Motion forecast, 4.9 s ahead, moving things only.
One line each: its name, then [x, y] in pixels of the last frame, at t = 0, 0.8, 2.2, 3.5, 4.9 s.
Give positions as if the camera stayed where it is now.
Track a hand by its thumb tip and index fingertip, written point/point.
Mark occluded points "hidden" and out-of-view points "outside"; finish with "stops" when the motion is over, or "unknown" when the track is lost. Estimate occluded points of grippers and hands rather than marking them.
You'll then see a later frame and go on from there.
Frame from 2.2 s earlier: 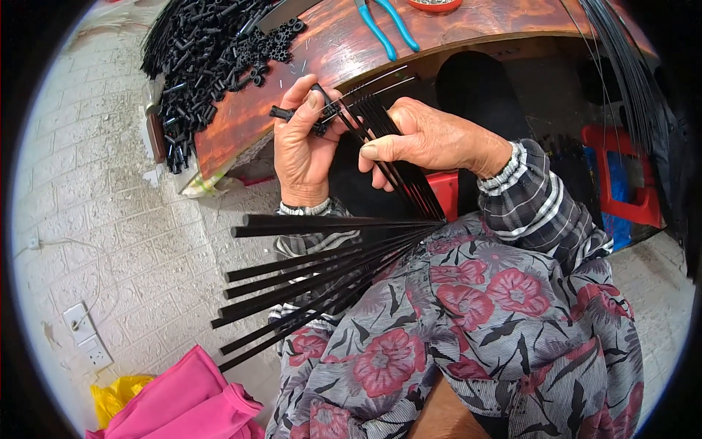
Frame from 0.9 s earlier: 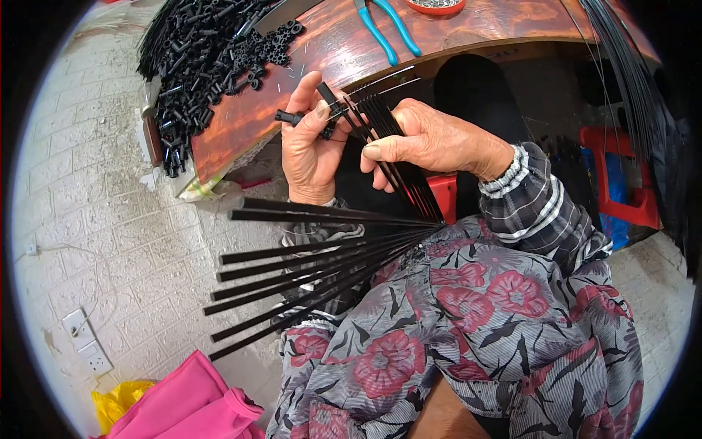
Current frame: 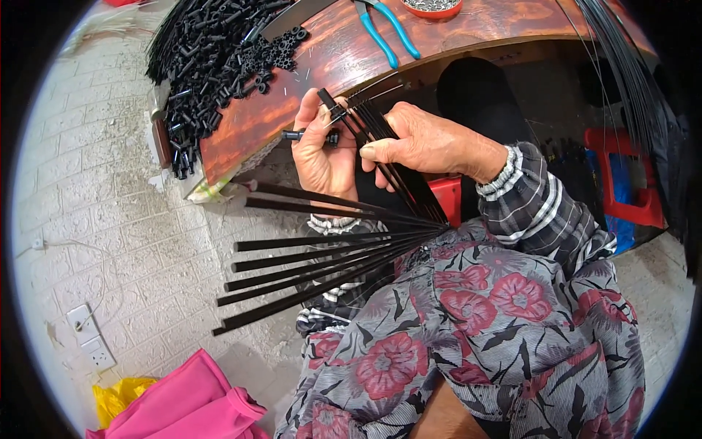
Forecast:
black umbrella rib bundle: [409, 183] [413, 187] [395, 188] [396, 188] [392, 179]
black plastic umbrella runner: [307, 136] [315, 146] [308, 160] [314, 160] [318, 155]
left hand: [331, 125]/[319, 103] [335, 128]/[326, 104] [324, 135]/[318, 124] [326, 137]/[330, 126] [327, 145]/[325, 114]
right hand: [374, 165]/[384, 178] [378, 164]/[383, 173] [359, 153]/[372, 164] [365, 149]/[389, 170] [364, 138]/[347, 122]

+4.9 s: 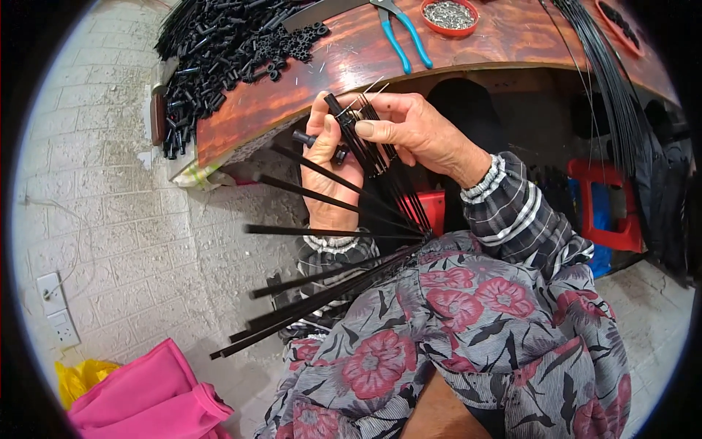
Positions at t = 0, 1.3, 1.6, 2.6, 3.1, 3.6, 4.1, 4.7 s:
black plastic umbrella runner: [319, 146] [325, 68] [340, 75] [340, 81] [339, 85] [339, 84] [340, 82] [336, 87]
left hand: [331, 137]/[333, 107] [324, 60]/[337, 46] [343, 73]/[353, 55] [360, 112]/[342, 45] [359, 127]/[360, 67] [360, 122]/[357, 66] [363, 122]/[354, 59] [359, 133]/[355, 67]
right hand: [369, 134]/[352, 118] [383, 129]/[362, 120] [390, 122]/[371, 120] [388, 125]/[379, 132] [383, 127]/[372, 131] [378, 128]/[367, 134] [382, 121]/[369, 129] [380, 127]/[363, 125]

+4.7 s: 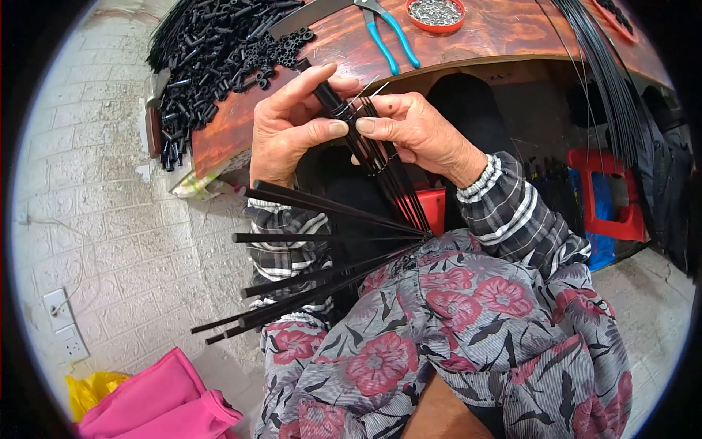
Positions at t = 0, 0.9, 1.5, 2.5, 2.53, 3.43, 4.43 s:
black umbrella rib bundle: [387, 173] [385, 174] [388, 169] [393, 174] [393, 173] [374, 176] [372, 174]
black plastic umbrella runner: [325, 93] [316, 100] [332, 88] [348, 91] [349, 90] [297, 98] [296, 93]
left hand: [350, 137]/[342, 72] [340, 153]/[300, 82] [343, 132]/[301, 68] [369, 139]/[343, 67] [371, 137]/[344, 65] [334, 144]/[318, 133] [317, 126]/[310, 106]
right hand: [370, 131]/[355, 129] [366, 139]/[343, 132] [377, 126]/[354, 117] [395, 126]/[371, 122] [396, 127]/[371, 122] [349, 141]/[326, 111] [347, 134]/[369, 152]

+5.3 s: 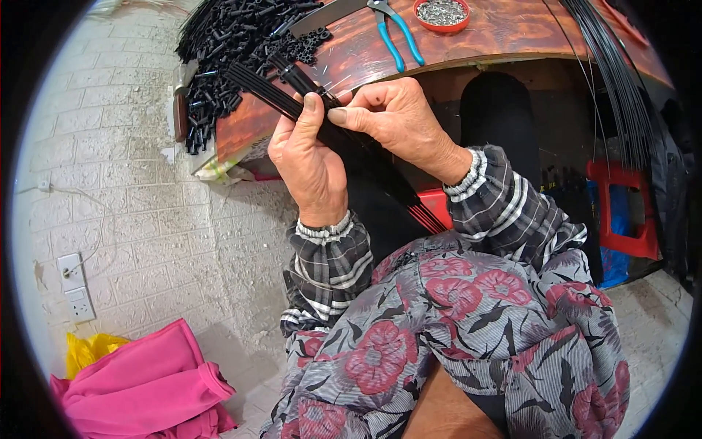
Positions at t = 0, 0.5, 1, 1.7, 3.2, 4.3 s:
black umbrella rib bundle: [371, 159] [359, 150] [356, 156] [352, 166] [355, 184] [362, 176]
black plastic umbrella runner: [302, 82] [291, 75] [286, 87] [284, 99] [283, 125] [291, 117]
left hand: [317, 105]/[319, 94] [306, 104]/[314, 83] [285, 112]/[308, 97] [282, 122]/[311, 105] [277, 153]/[319, 114] [284, 139]/[321, 97]
right hand: [341, 122]/[356, 130] [339, 112]/[345, 115] [327, 121]/[336, 118] [325, 137]/[351, 137] [333, 157]/[333, 141] [350, 127]/[353, 122]

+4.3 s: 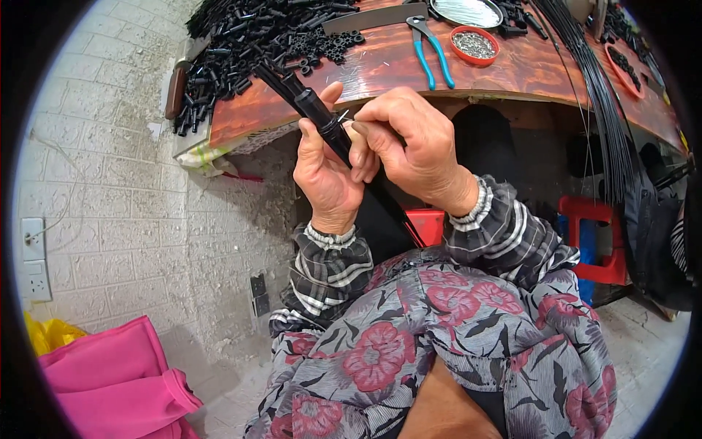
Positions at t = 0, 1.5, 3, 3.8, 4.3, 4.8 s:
black umbrella rib bundle: [373, 181] [362, 174] [407, 168] [404, 190] [394, 172] [396, 180]
black plastic umbrella runner: [313, 106] [307, 102] [372, 93] [370, 114] [361, 94] [364, 101]
blue-handled pliers: [428, 49] [429, 108] [449, 109] [447, 125] [445, 127] [447, 142]
left hand: [300, 127]/[344, 94] [287, 122]/[361, 101] [416, 134]/[411, 112] [413, 156]/[416, 136] [326, 111]/[419, 113] [335, 110]/[424, 123]
right hand: [372, 130]/[375, 125] [454, 143]/[441, 120] [477, 150]/[484, 132] [468, 168]/[481, 137] [501, 159]/[479, 110] [483, 187]/[475, 165]

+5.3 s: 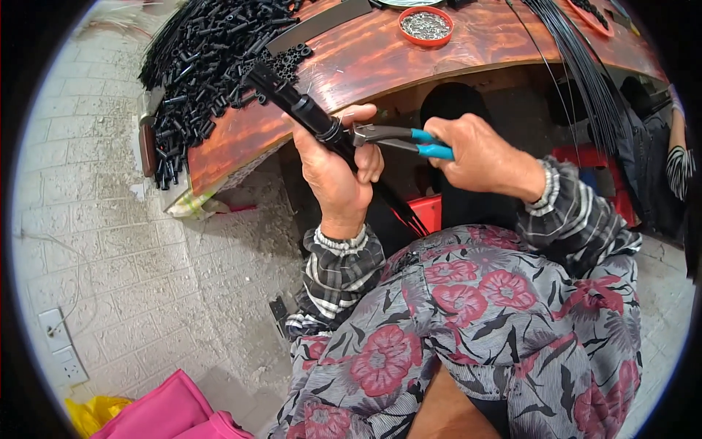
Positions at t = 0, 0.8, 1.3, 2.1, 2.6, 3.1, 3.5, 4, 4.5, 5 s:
black umbrella rib bundle: [375, 181] [366, 177] [368, 178] [360, 177] stops
black plastic umbrella runner: [310, 114] [302, 113] [294, 119] [288, 122] [291, 122] [295, 117] [292, 116] [297, 111] stops
blue-handled pliers: [408, 140] [392, 118] [338, 84] [377, 100] [369, 111] [371, 103] [372, 98] [377, 93] [373, 109] [372, 116]
left hand: [290, 132]/[382, 119] [280, 133]/[358, 102] [278, 152]/[327, 102] [282, 152]/[331, 100] [282, 151]/[329, 97] [286, 144]/[334, 95] [282, 145]/[336, 95] [287, 136]/[339, 91] stops
right hand: [441, 154]/[450, 145] [454, 123]/[454, 112] [345, 149]/[342, 137] [400, 137]/[387, 117] [428, 118]/[371, 89] [416, 103]/[367, 75] [412, 98]/[364, 74] [418, 93]/[359, 77] [433, 110]/[371, 80] [426, 127]/[376, 90]

